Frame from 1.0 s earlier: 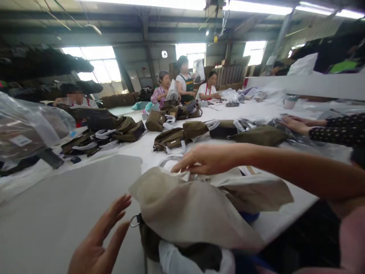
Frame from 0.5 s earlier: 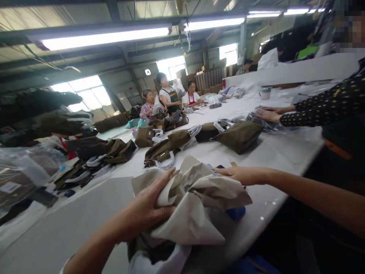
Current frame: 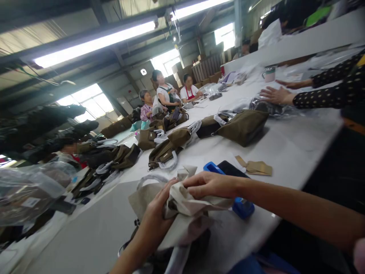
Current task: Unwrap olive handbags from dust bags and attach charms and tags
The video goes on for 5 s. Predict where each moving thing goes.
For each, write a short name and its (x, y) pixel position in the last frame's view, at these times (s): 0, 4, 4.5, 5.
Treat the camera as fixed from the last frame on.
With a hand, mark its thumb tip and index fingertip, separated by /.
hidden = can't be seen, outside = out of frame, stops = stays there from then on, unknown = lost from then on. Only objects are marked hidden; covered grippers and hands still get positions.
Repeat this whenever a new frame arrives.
olive handbag with wrapped handles: (174, 242) (181, 224) (186, 240) (180, 255)
beige stuffing paper sheet: (182, 205) hidden hidden (180, 244)
right hand: (185, 191)/(176, 194) (199, 233)/(197, 241) (189, 259)/(194, 259) (217, 233)/(204, 236)

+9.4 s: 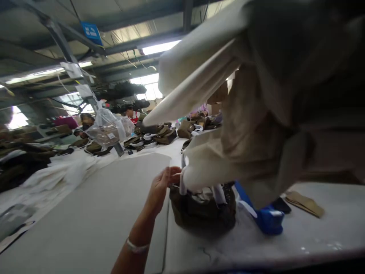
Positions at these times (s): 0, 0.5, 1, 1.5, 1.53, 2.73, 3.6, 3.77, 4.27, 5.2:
olive handbag with wrapped handles: (202, 205) (198, 196) (192, 185) stops
beige stuffing paper sheet: hidden (197, 168) (196, 169) (199, 201) (199, 201) (198, 197) (198, 198) (204, 202) (212, 188) (205, 187)
coiled dark strap with white tie: hidden hidden hidden hidden hidden (168, 186) (208, 180) (209, 183) (210, 188) hidden

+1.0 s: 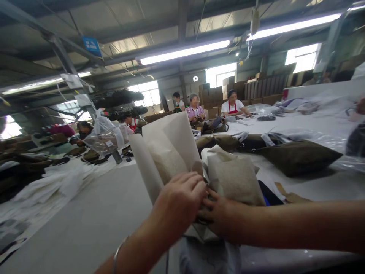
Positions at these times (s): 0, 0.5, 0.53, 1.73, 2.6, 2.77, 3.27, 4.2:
beige stuffing paper sheet: (197, 175) (201, 208) (200, 208) (199, 204) (200, 205) (206, 209) (214, 194) (206, 193)
coiled dark strap with white tie: hidden hidden hidden (169, 194) (209, 186) (209, 189) (212, 194) hidden
left hand: (204, 194)/(207, 193) (178, 210)/(178, 210) (179, 210)/(179, 215) (171, 186)/(173, 192) (190, 193)/(194, 199) (191, 195)/(194, 203) (193, 208)/(196, 211) (197, 186)/(198, 185)
right hand: (208, 229)/(198, 230) (218, 226)/(216, 225) (218, 225)/(216, 224) (213, 212)/(211, 217) (209, 201)/(198, 197) (219, 209)/(206, 208) (237, 188)/(226, 194) (214, 183)/(216, 187)

